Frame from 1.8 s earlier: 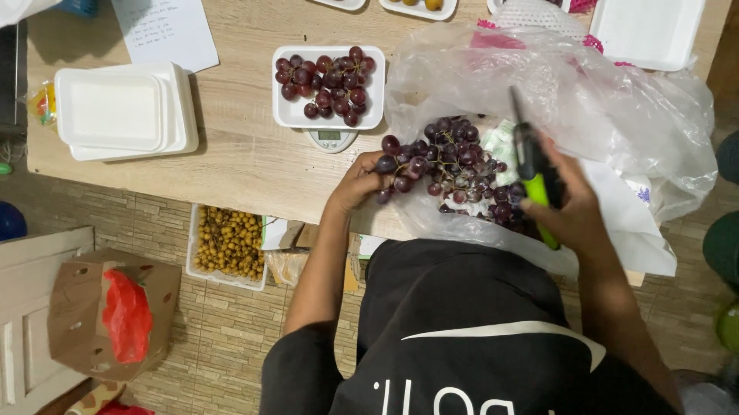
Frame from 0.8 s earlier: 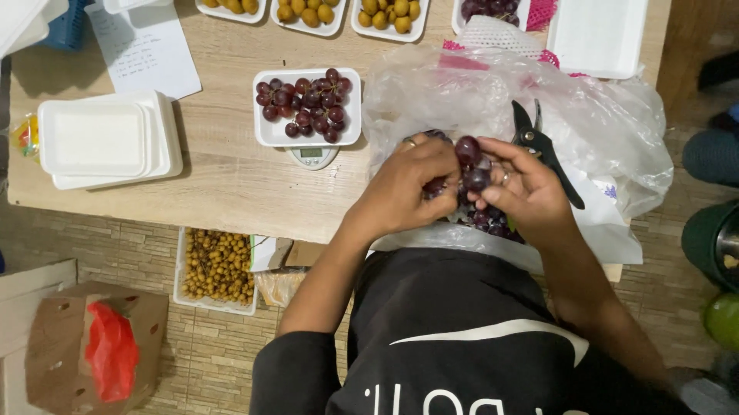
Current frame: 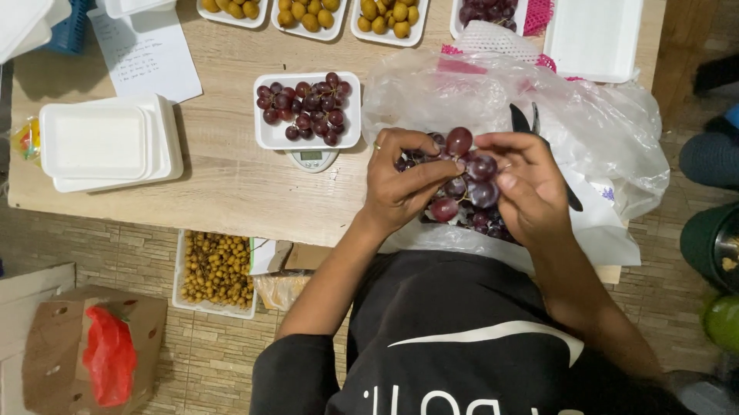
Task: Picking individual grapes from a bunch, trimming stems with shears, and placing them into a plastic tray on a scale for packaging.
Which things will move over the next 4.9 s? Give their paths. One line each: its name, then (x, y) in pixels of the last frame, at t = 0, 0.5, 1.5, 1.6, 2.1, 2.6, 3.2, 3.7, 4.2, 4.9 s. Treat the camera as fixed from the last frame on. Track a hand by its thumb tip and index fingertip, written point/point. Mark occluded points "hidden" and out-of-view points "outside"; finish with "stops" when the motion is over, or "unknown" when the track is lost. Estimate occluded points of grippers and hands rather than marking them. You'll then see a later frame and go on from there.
green and black pruning shears: (531, 141) (531, 141) (531, 141) (528, 152) (531, 157) (539, 204) (520, 204) (517, 202) (501, 198) (550, 172)
small cluster of red grapes: (462, 173) (472, 159) (456, 152) (456, 153) (466, 147) (469, 145) (470, 142) (469, 139) (472, 154) (475, 139)
left hand: (455, 172)/(460, 170) (450, 160)/(448, 163) (451, 162)/(455, 147) (444, 154)/(457, 148) (454, 154)/(465, 140) (456, 155)/(473, 138) (458, 164)/(469, 135) (462, 152)/(454, 142) (461, 171)/(455, 158) (448, 168)/(453, 160)
right hand: (502, 178)/(498, 140) (476, 195)/(501, 144) (504, 170)/(510, 160) (520, 171)/(542, 157) (514, 198)/(545, 167) (588, 252)/(520, 221) (545, 253)/(511, 213) (539, 250)/(508, 205) (515, 234)/(496, 201) (549, 214)/(535, 181)

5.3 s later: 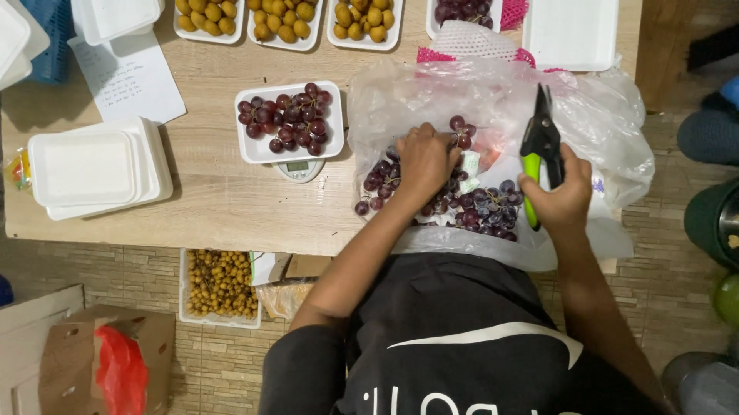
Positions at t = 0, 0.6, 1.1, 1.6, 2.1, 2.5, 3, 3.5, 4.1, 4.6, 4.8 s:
green and black pruning shears: (542, 148) (528, 140) stops
small cluster of red grapes: (460, 134) (470, 123) (466, 143) (398, 146) (340, 173) (402, 185) (417, 204) (430, 196) (254, 146) (269, 135) (271, 136)
crumpled white tissue: (436, 218) (436, 218) (436, 218) (436, 218) (431, 215) (455, 194) (417, 185) (417, 204) (417, 222) (415, 218) (416, 216)
left hand: (457, 152)/(451, 146) (460, 127)/(461, 125) (456, 145)/(457, 130) (405, 154)/(401, 149) (344, 175)/(342, 173) (389, 184)/(394, 183) (413, 197)/(415, 199) (427, 203)/(425, 197) (251, 143)/(249, 140) (274, 132)/(270, 125) (262, 130)/(260, 124)
right hand: (522, 180)/(561, 146) (510, 163)/(545, 133) (488, 154)/(469, 130) (452, 166)/(445, 154) (446, 224)/(436, 220) (467, 194)/(471, 190) (438, 188)/(417, 179) (455, 171)/(416, 180) (424, 196)/(417, 205) stops

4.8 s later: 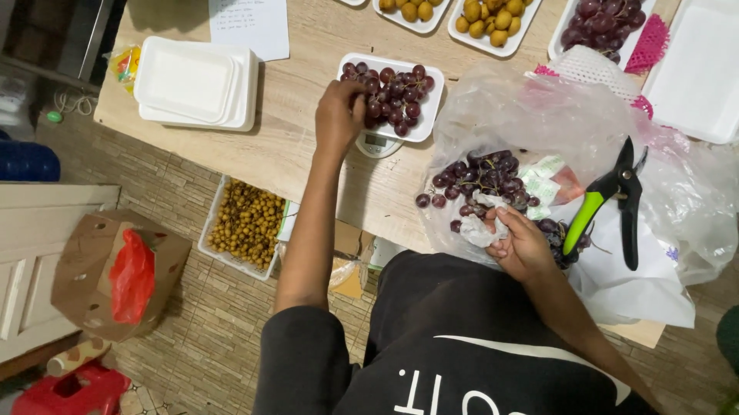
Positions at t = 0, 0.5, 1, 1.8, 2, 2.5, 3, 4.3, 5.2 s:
green and black pruning shears: (619, 187) (619, 187) (619, 187) (619, 187) (619, 187) (619, 187) (619, 187) (628, 197) (686, 265)
small cluster of dark purple grapes: hidden hidden hidden hidden hidden hidden (453, 179) (478, 198) (474, 198)
crumpled white tissue: (483, 226) (479, 225) (479, 225) (522, 205) (590, 192) (560, 253) hidden hidden hidden
left hand: (363, 98)/(364, 91) (359, 117)/(355, 98) (363, 119)/(336, 66) (319, 97)/(311, 90) (317, 107)/(317, 105) (333, 117)/(331, 135) (450, 210)/(437, 189) (488, 179)/(488, 182) (486, 184)/(489, 189)
right hand: (501, 209)/(489, 214) (497, 209)/(486, 215) (495, 211)/(488, 217) (535, 200)/(535, 192) (604, 195)/(603, 187) (581, 252)/(570, 265) (575, 287)/(567, 285) (611, 220)/(612, 212) (670, 303)/(638, 249)

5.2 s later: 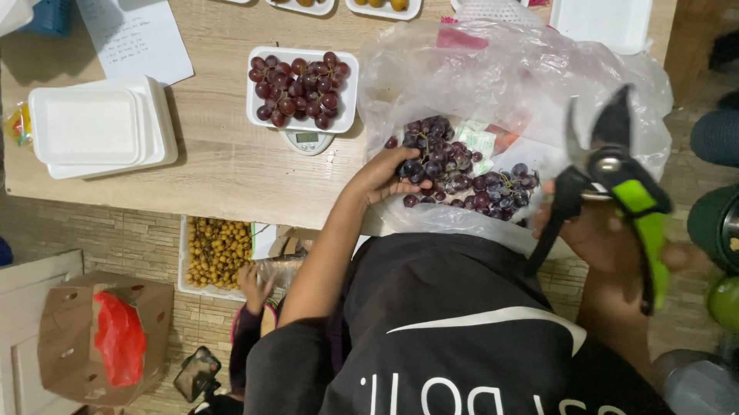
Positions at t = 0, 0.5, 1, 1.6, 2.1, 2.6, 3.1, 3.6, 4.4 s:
green and black pruning shears: (606, 184) (480, 191) (462, 188) (460, 193) (520, 167) (542, 144) (538, 136) (526, 114) (526, 114)
small cluster of dark purple grapes: (413, 169) (411, 166) (408, 166) (405, 167) (415, 167) (483, 159) (461, 157) (508, 153) (519, 159)
crumpled white tissue: hidden hidden hidden hidden hidden hidden hidden (538, 182) (536, 157)
left hand: (420, 153)/(426, 156) (419, 166)/(414, 168) (422, 172)/(414, 169) (423, 179)/(411, 170) (409, 163)/(422, 160) (459, 141)/(499, 136) (463, 162)/(461, 149) (494, 139)/(519, 128) (521, 159)/(532, 130)
right hand: (605, 225)/(567, 179) (528, 219)/(486, 175) (487, 203)/(459, 176) (481, 216)/(460, 180) (514, 210)/(522, 154) (511, 179)/(553, 132) (496, 172)/(538, 133) (539, 189)/(540, 180) (546, 160)/(534, 150)

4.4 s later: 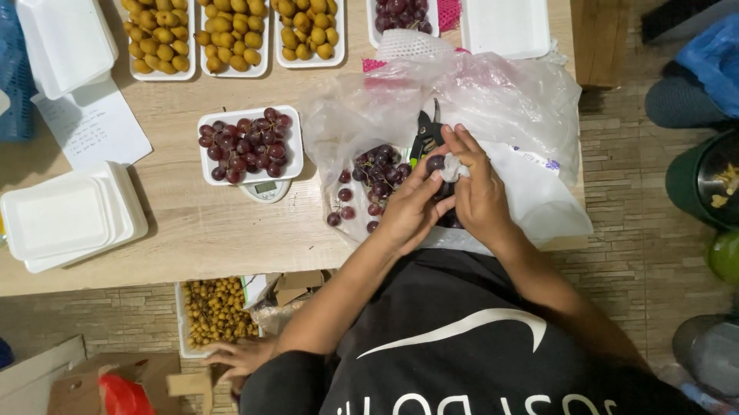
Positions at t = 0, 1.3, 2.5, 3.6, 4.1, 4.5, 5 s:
green and black pruning shears: (430, 136) (430, 136) (430, 136) (433, 150) (402, 152) (396, 120) (396, 128)
small cluster of dark purple grapes: (440, 173) (434, 188) (407, 175) (431, 206) (403, 208) (420, 186) (417, 237)
crumpled white tissue: (453, 168) (497, 185) (457, 182) hidden hidden hidden hidden
left hand: (441, 172)/(449, 144) (450, 198)/(445, 173) (409, 174)/(398, 163) (444, 199)/(449, 170) (425, 194)/(422, 186) (435, 171)/(437, 162) (437, 243)/(438, 230)
right hand: (463, 169)/(449, 163) (464, 196)/(460, 172) (468, 157)/(457, 152) (468, 227)/(468, 188) (471, 270)/(477, 180) (445, 183)/(431, 164) (419, 171)/(423, 155)

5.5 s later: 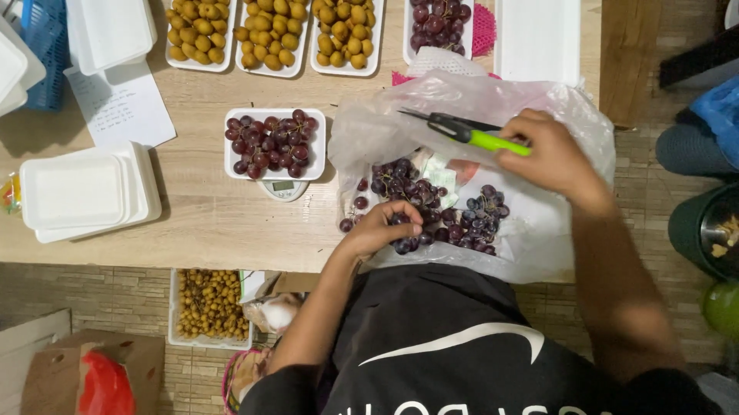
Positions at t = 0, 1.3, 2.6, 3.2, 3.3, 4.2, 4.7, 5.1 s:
green and black pruning shears: (462, 130) (536, 225) (483, 238) (480, 238) (478, 234) (487, 245) (519, 207) (500, 196)
small cluster of dark purple grapes: (408, 233) (434, 197) (430, 186) (431, 177) (430, 177) (428, 176) (433, 178) (435, 182)
left hand: (424, 230)/(422, 219) (440, 203)/(435, 185) (428, 192)/(427, 181) (431, 185)/(423, 170) (430, 186)/(423, 171) (423, 178)/(419, 165) (424, 198)/(433, 159) (432, 198)/(434, 166)
right hand: (501, 159)/(506, 145) (578, 283)/(515, 203) (511, 292)/(488, 238) (485, 283)/(471, 228) (484, 280)/(471, 226) (502, 305)/(482, 234) (505, 236)/(530, 183) (486, 223)/(518, 177)

